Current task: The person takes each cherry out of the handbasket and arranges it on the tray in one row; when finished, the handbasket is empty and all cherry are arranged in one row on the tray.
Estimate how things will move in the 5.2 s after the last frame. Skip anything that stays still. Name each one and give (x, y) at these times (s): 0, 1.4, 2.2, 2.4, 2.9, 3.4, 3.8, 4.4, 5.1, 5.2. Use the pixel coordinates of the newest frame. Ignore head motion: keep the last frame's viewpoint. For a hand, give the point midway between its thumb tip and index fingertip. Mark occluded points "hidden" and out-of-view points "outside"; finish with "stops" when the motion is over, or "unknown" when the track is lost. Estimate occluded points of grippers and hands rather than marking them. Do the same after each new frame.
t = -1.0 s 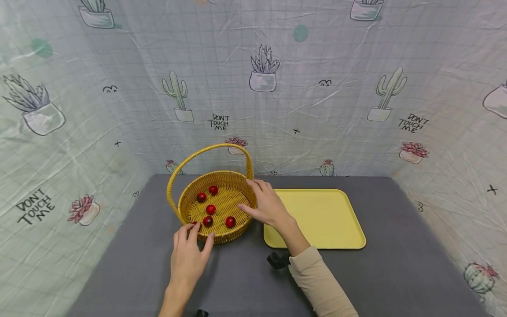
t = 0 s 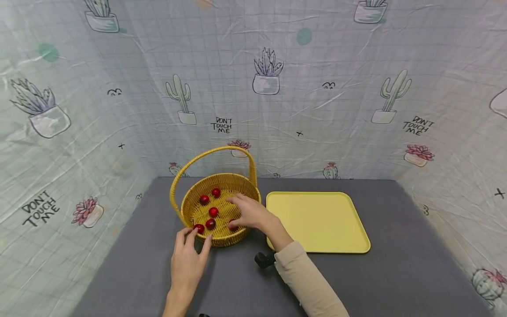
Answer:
red cherry: hidden (228, 224) (227, 213) (231, 209) (246, 200) (265, 194) (273, 199) (277, 200) stops
right hand: (225, 214) (225, 227) (224, 215) (228, 212) (244, 201) (262, 197) (270, 200) stops

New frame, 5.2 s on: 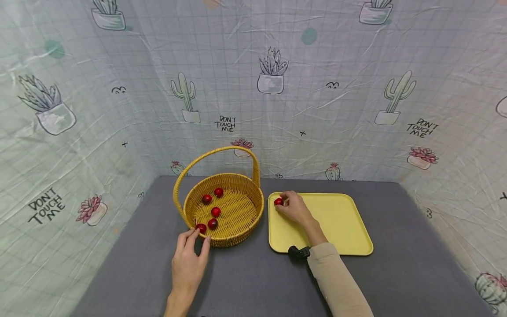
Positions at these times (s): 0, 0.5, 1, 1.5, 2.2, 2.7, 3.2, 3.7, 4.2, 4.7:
right hand: (276, 202) (274, 194) (264, 188) (244, 192) (226, 203) (214, 208) (209, 217) (208, 223) stops

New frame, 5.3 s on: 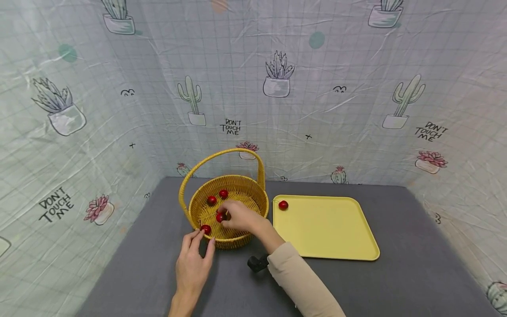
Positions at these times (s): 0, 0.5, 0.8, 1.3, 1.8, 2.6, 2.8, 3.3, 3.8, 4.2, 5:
red cherry: (220, 217) (235, 207) (249, 203) (273, 196) (288, 200) (294, 206) stops
right hand: (218, 220) (233, 210) (247, 205) (271, 198) (287, 201) (293, 207) (293, 207) (291, 201) (276, 193) (254, 196) (223, 212)

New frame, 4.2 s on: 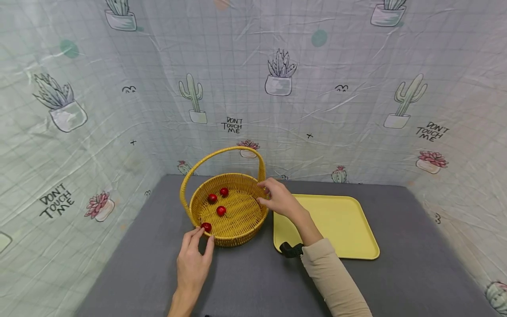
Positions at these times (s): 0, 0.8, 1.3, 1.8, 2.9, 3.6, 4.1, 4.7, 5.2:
red cherry: (206, 227) (206, 227) (206, 227) (207, 227) (214, 218) (231, 206) (252, 199) (282, 194) (298, 197)
right hand: (255, 194) (224, 209) (210, 220) (207, 229) (208, 222) (227, 208) (248, 200) (278, 195) (295, 198)

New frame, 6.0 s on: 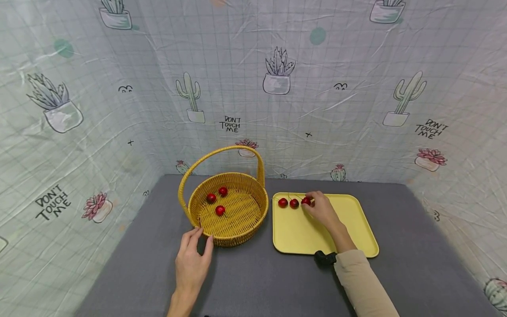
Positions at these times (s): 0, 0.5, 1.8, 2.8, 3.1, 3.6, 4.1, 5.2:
right hand: (303, 201) (303, 203) (284, 188) (241, 196) (232, 199) (222, 202) (217, 208) (217, 211)

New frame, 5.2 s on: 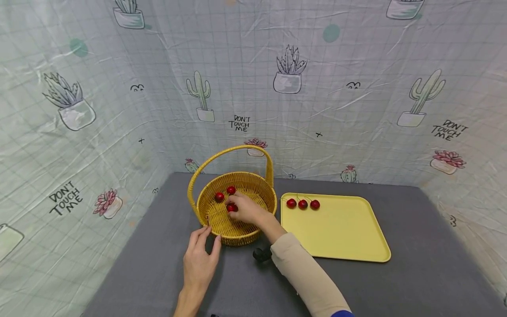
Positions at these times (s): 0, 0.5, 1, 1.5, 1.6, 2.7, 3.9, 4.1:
red cherry: (231, 208) (237, 200) (252, 197) (278, 192) (282, 191) (326, 199) (327, 205) (326, 205)
right hand: (225, 210) (231, 202) (247, 199) (273, 193) (277, 193) (322, 199) (325, 205) (325, 204)

